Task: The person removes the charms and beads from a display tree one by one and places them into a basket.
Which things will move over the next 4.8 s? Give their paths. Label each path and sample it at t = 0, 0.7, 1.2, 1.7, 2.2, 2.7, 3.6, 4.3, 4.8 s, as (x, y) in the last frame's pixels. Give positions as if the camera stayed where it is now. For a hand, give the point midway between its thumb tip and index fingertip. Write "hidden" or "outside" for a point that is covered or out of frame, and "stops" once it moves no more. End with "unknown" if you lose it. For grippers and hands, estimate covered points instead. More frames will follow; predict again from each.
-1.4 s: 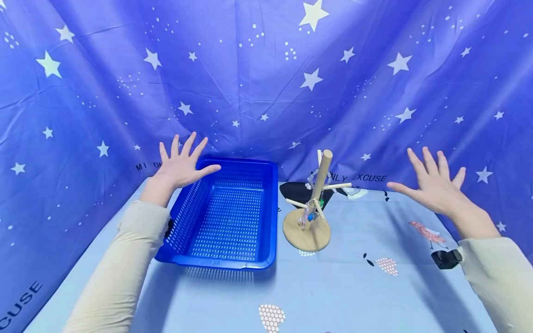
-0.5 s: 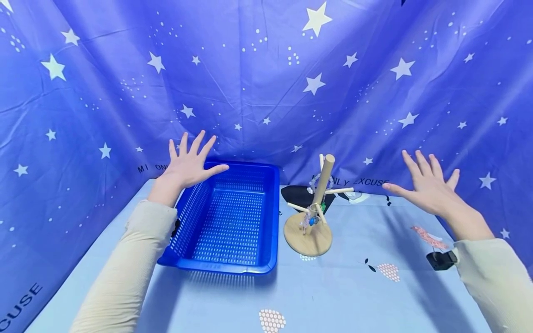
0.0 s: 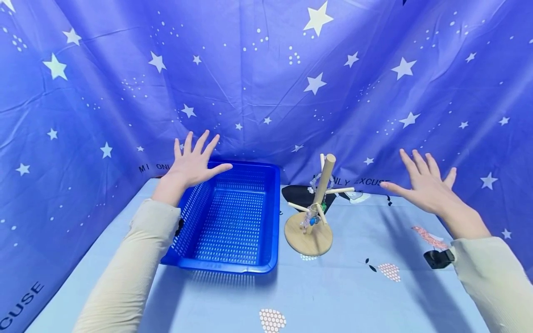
left hand: (226, 149) (231, 151) (239, 149) unknown

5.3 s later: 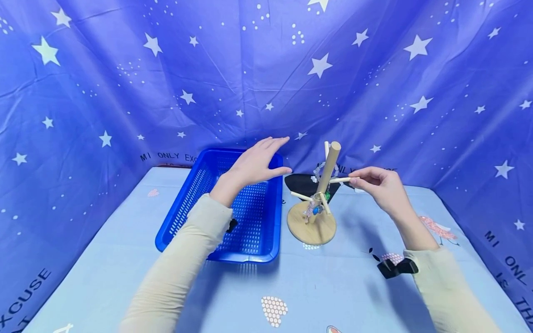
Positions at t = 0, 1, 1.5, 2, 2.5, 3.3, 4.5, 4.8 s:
pale lavender bead bracelet: (326, 171) (326, 171) (326, 171) (322, 173) (319, 170) (319, 151) (290, 146) (278, 151)
left hand: (295, 154) (318, 160) (328, 166) (328, 164) (328, 160) (329, 141) (292, 136) (281, 139)

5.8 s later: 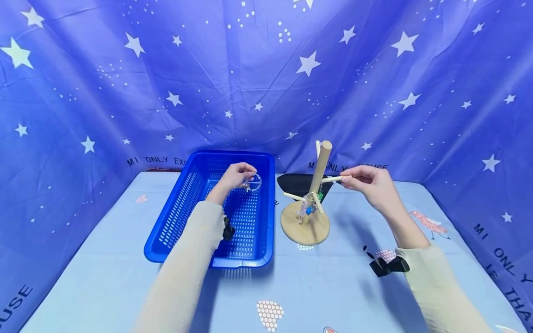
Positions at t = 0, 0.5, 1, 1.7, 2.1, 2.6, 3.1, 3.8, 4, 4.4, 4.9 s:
left hand: (257, 172) (256, 177) (248, 179) (252, 168) (258, 159) (270, 153) (281, 152) (296, 161) (299, 166) (310, 183) (315, 199)

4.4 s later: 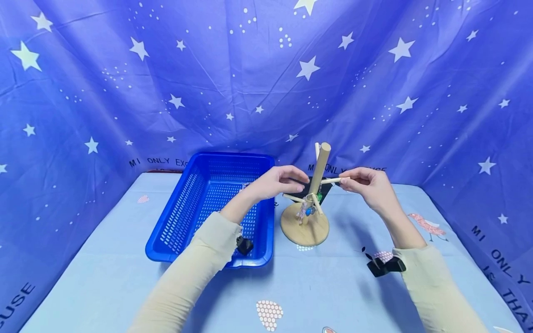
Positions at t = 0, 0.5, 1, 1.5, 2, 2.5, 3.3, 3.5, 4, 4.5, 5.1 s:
key ring with blue charm: (309, 206) (309, 206) (310, 208) (314, 221) (313, 217) (281, 190) (244, 186) (241, 192) (237, 196) stops
left hand: (310, 184) (314, 200) (315, 202) (318, 209) (315, 203) (284, 177) (244, 175) (241, 182) (236, 188) (231, 180) (247, 168)

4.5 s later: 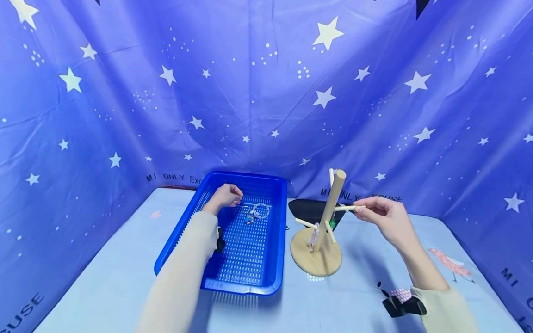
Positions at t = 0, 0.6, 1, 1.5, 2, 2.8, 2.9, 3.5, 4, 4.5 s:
pink bead bracelet: (314, 238) (314, 238) (314, 238) (314, 238) (314, 238) (298, 221) (296, 217) (264, 191) (246, 194) (239, 212)
left hand: (244, 198) (260, 187) (279, 188) (313, 208) (320, 227) (301, 211) (298, 206) (264, 177) (244, 179) (240, 201)

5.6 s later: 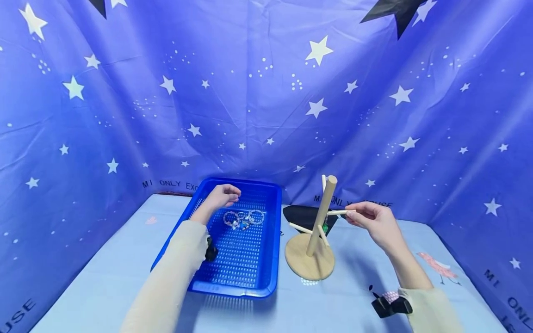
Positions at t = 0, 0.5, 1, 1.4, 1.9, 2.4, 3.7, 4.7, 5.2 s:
key ring with green charm: (326, 228) (326, 228) (326, 228) (326, 228) (326, 228) (326, 228) hidden (316, 221) (307, 208)
wooden display tree: (318, 227) (318, 227) (318, 227) (318, 227) (318, 227) (318, 227) (322, 228) (326, 236) (330, 238)
left hand: (242, 195) (270, 188) (297, 194) (312, 201) (325, 210) (327, 212) (328, 210) (322, 205) (310, 194)
right hand: (353, 210) (354, 211) (354, 211) (353, 211) (354, 211) (354, 211) (337, 186) (344, 190) (347, 192)

